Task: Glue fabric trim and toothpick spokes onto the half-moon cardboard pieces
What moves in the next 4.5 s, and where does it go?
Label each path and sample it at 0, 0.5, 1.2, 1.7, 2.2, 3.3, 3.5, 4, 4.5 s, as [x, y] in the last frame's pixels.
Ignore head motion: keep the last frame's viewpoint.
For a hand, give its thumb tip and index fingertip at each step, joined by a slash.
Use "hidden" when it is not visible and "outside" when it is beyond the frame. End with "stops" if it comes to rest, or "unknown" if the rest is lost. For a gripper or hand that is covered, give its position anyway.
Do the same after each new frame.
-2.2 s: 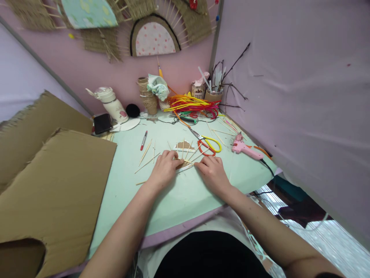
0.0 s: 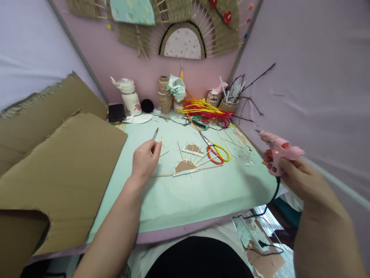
pink hot glue gun: [282, 149] [213, 157] [231, 156] [256, 160] [252, 161] [252, 165] stops
red and yellow scissors: [212, 148] [212, 148] [212, 148] [212, 148] [212, 148] [211, 148] [216, 147] [201, 128] [181, 143]
larger half-moon cardboard with spokes: [185, 167] [185, 167] [185, 167] [184, 166] [185, 167] [185, 174] [185, 177] [190, 178] [196, 180]
wooden toothpick: [162, 155] [159, 157] [167, 148] hidden hidden hidden hidden hidden hidden
left hand: [159, 144]/[157, 151] [154, 160]/[156, 162] [170, 155]/[167, 157] [185, 175]/[181, 162] [182, 172]/[182, 160] [179, 180]/[181, 173] [180, 182]/[182, 175] [186, 184]/[186, 176] [190, 186]/[190, 178]
right hand: [275, 155]/[266, 156] [216, 162]/[208, 170] [234, 157]/[227, 164] [255, 165]/[256, 161] [255, 164]/[256, 158] [219, 157]/[220, 153] [225, 156]/[226, 155] [218, 130]/[213, 130] [193, 134]/[188, 136]

